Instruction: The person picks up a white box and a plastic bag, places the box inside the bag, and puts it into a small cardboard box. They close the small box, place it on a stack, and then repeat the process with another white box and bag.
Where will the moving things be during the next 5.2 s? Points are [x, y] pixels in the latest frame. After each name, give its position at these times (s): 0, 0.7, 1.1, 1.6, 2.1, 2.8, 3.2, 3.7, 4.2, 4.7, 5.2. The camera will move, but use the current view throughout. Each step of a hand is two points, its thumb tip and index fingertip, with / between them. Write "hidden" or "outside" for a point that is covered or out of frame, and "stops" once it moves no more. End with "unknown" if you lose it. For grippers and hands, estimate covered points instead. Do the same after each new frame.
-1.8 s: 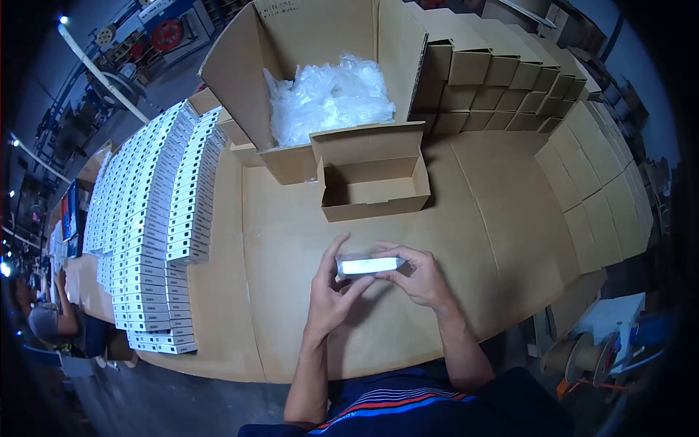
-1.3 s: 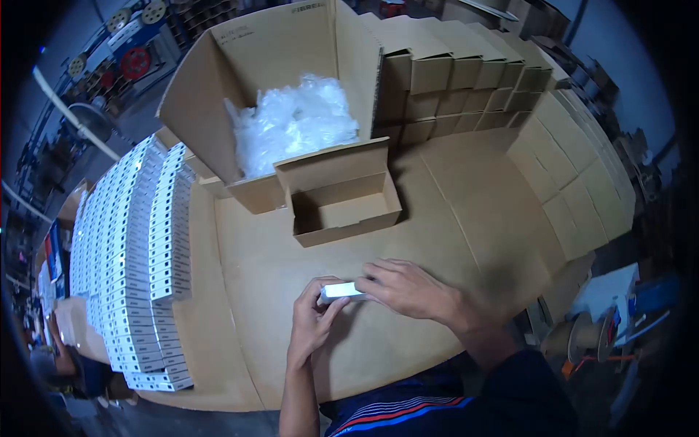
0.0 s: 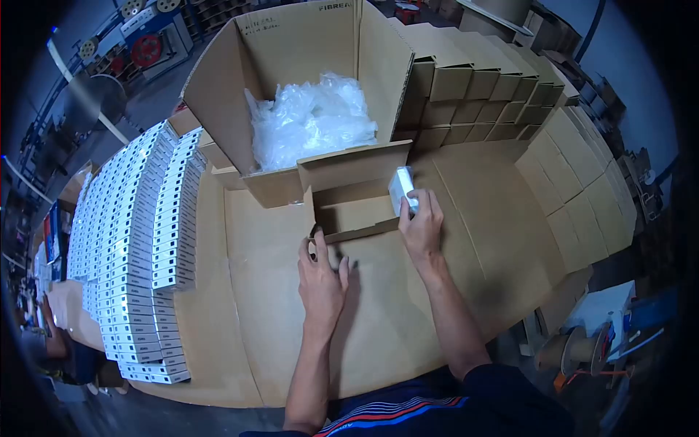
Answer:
white box with logo: [173, 286] [173, 286] [173, 286] [176, 293] [207, 287] [351, 104] [340, 82] [352, 85] [367, 149] [395, 294] [388, 278]
clear plastic bag: hidden hidden hidden hidden hidden [283, 114] [286, 94] [292, 90] [317, 180] [352, 308] [357, 307]
left hand: [344, 262]/[318, 229] [334, 261]/[316, 224] [197, 299]/[175, 284] [180, 309]/[166, 295] [215, 311]/[206, 310] [280, 124]/[278, 123] [265, 79]/[264, 81] [252, 63]/[251, 67] [255, 167]/[255, 157] [333, 301]/[322, 300] [327, 298]/[314, 287]
right hand: [404, 199]/[411, 195] [401, 211]/[406, 188] [268, 262]/[250, 231] [199, 287]/[171, 272] [206, 291]/[199, 265] [339, 115]/[331, 104] [310, 97]/[321, 74] [329, 84]/[336, 81] [355, 167]/[353, 169] [376, 317]/[377, 305] [379, 302]/[383, 301]

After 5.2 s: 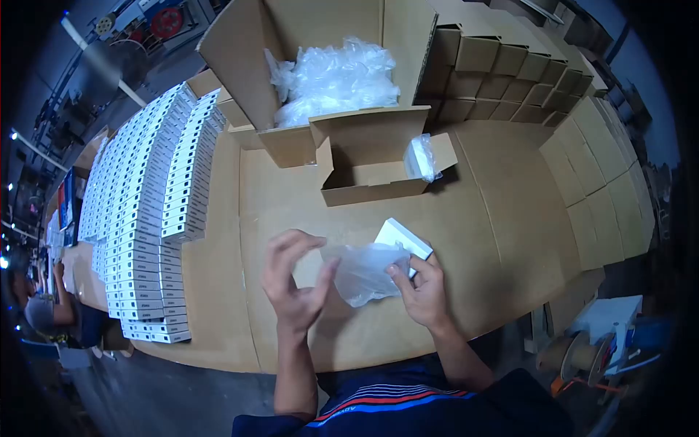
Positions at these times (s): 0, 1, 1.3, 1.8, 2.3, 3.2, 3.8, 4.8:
white box with logo: [401, 246] [407, 266] [401, 261] [398, 190] [376, 228] [356, 242] [364, 252] [359, 258]
clear plastic bag: [365, 273] [368, 265] [364, 256] [367, 262] [368, 268] [361, 261] [362, 246] [355, 254]
left hand: [333, 258]/[319, 242] [344, 245]/[306, 217] [382, 278]/[363, 247] [375, 274]/[355, 249] [375, 275]/[355, 245] [320, 250]/[339, 233] [335, 249]/[324, 220] [326, 243]/[328, 228]
right hand: [388, 270]/[393, 269] [394, 281]/[399, 280] [389, 276]/[392, 268] [413, 214]/[445, 178] [394, 219]/[400, 196] [395, 235]/[391, 231] [375, 252]/[378, 226] [368, 268]/[363, 250]

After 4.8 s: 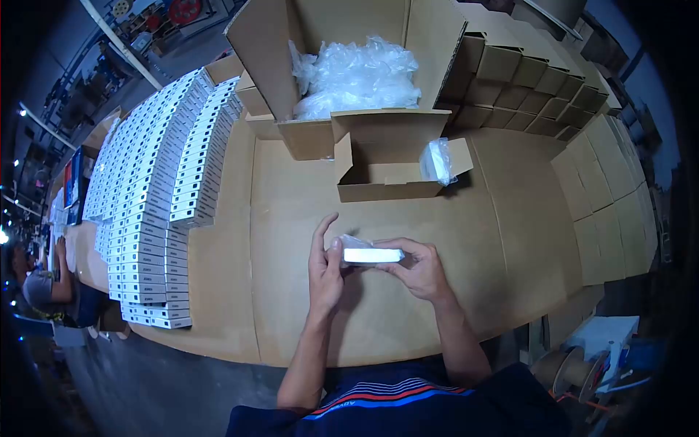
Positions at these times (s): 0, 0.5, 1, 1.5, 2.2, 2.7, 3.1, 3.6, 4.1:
white box with logo: [371, 256] [371, 253] [434, 151] [427, 158] stops
clear plastic bag: [367, 251] [367, 254] [432, 147] [427, 156] stops
white box with logo: [191, 222] [191, 222] [191, 222] [191, 222] [191, 222] [189, 219] [199, 232] [269, 208] [413, 56]
left hand: [340, 238]/[343, 224] [366, 261]/[364, 247] [365, 232]/[347, 187] [355, 224]/[345, 185] [255, 241]/[231, 213] [190, 243]/[174, 223] [190, 247]/[184, 233] [262, 234]/[251, 223] [358, 49]/[346, 43]
right hand: [380, 266]/[376, 248] [388, 264]/[385, 249] [443, 176]/[450, 164] [429, 170]/[434, 164] [337, 184]/[339, 137] [215, 220]/[193, 206] [221, 217]/[191, 202] [262, 205]/[248, 189] [405, 55]/[392, 44]

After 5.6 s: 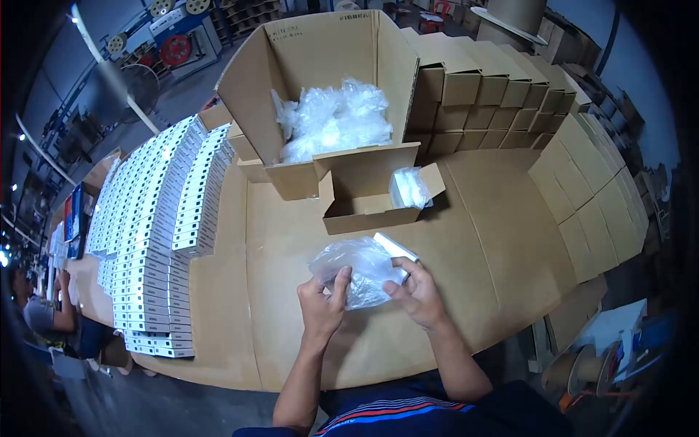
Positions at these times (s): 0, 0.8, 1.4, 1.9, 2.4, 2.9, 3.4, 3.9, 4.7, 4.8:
white box with logo: [394, 255] [395, 255] [395, 260] [387, 277] [391, 264] [368, 225] [366, 257] [350, 264] [354, 275] [353, 275]
clear plastic bag: [355, 272] [354, 276] [367, 281] [356, 302] [356, 274] [367, 283] [369, 287] [359, 291] [351, 273] [352, 272]
left hand: [346, 269]/[347, 271] [316, 266]/[307, 258] [358, 284]/[349, 272] [338, 246]/[341, 238] [376, 289]/[350, 258] [376, 295]/[356, 268] [378, 298]/[358, 268] [328, 276]/[346, 271] [318, 274]/[325, 249] [321, 272]/[323, 250]
right hand: [389, 277]/[382, 266] [380, 278]/[385, 272] [383, 284]/[387, 277] [381, 298]/[385, 294] [382, 289]/[384, 283] [387, 237]/[409, 219] [376, 248]/[384, 238] [382, 264]/[383, 253] [376, 268]/[379, 265] [380, 261]/[382, 259]

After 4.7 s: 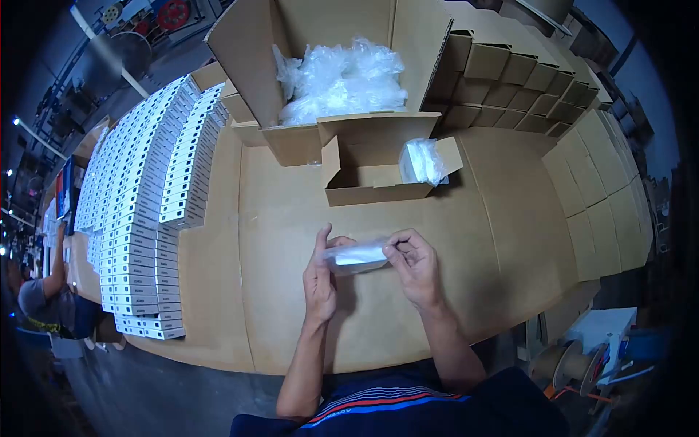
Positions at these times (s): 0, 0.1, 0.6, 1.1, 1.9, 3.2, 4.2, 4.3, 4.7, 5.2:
white box with logo: [359, 258] [359, 258] [365, 262] [358, 265] [368, 267] [404, 165] stops
clear plastic bag: [356, 255] [356, 253] [363, 258] [354, 262] [364, 268] [402, 164] stops
white box with logo: [181, 223] [181, 223] [181, 223] [181, 223] [181, 223] [181, 223] [181, 223] [180, 220] [191, 234] [282, 193]
left hand: [319, 255]/[327, 225] [323, 253]/[325, 226] [337, 251]/[351, 252] [322, 250]/[330, 237] [358, 274]/[357, 257] [353, 232]/[331, 188] [186, 242]/[164, 220] [184, 243]/[165, 222] [186, 254]/[177, 241] [255, 225]/[239, 220]
right hand: [384, 250]/[387, 246] [389, 243]/[391, 241] [392, 262]/[384, 256] [374, 273]/[372, 253] [393, 275]/[391, 264] [406, 178]/[412, 177] [201, 228]/[175, 204] [199, 221]/[174, 200] [201, 230]/[177, 199] [276, 194]/[260, 196]

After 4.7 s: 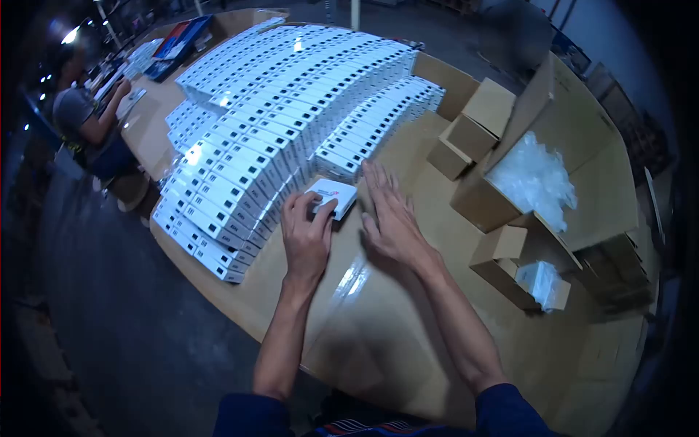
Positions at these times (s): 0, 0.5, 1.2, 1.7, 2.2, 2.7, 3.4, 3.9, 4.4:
white box with logo: [331, 198] [477, 249] [609, 166] [574, 211] [537, 307] [506, 334] [499, 343] [487, 345] [533, 348]
clear plastic bag: hidden hidden [553, 182] [575, 230] [542, 322] [512, 351] [489, 344] [481, 357] [469, 372]
left hand: [328, 221]/[333, 203] [479, 278]/[471, 264] [564, 173]/[565, 172] [579, 204]/[573, 199] [546, 322]/[545, 310] [549, 313]/[545, 305] [488, 326]/[485, 332] [482, 381]/[485, 342] [464, 383]/[467, 366]
right hand: [367, 213]/[368, 164] [503, 263]/[495, 257] [607, 169]/[611, 153] [583, 249]/[583, 234] [532, 338]/[538, 338] [508, 353]/[507, 348] [486, 369]/[489, 370] [473, 375]/[486, 368] [544, 379]/[571, 362]

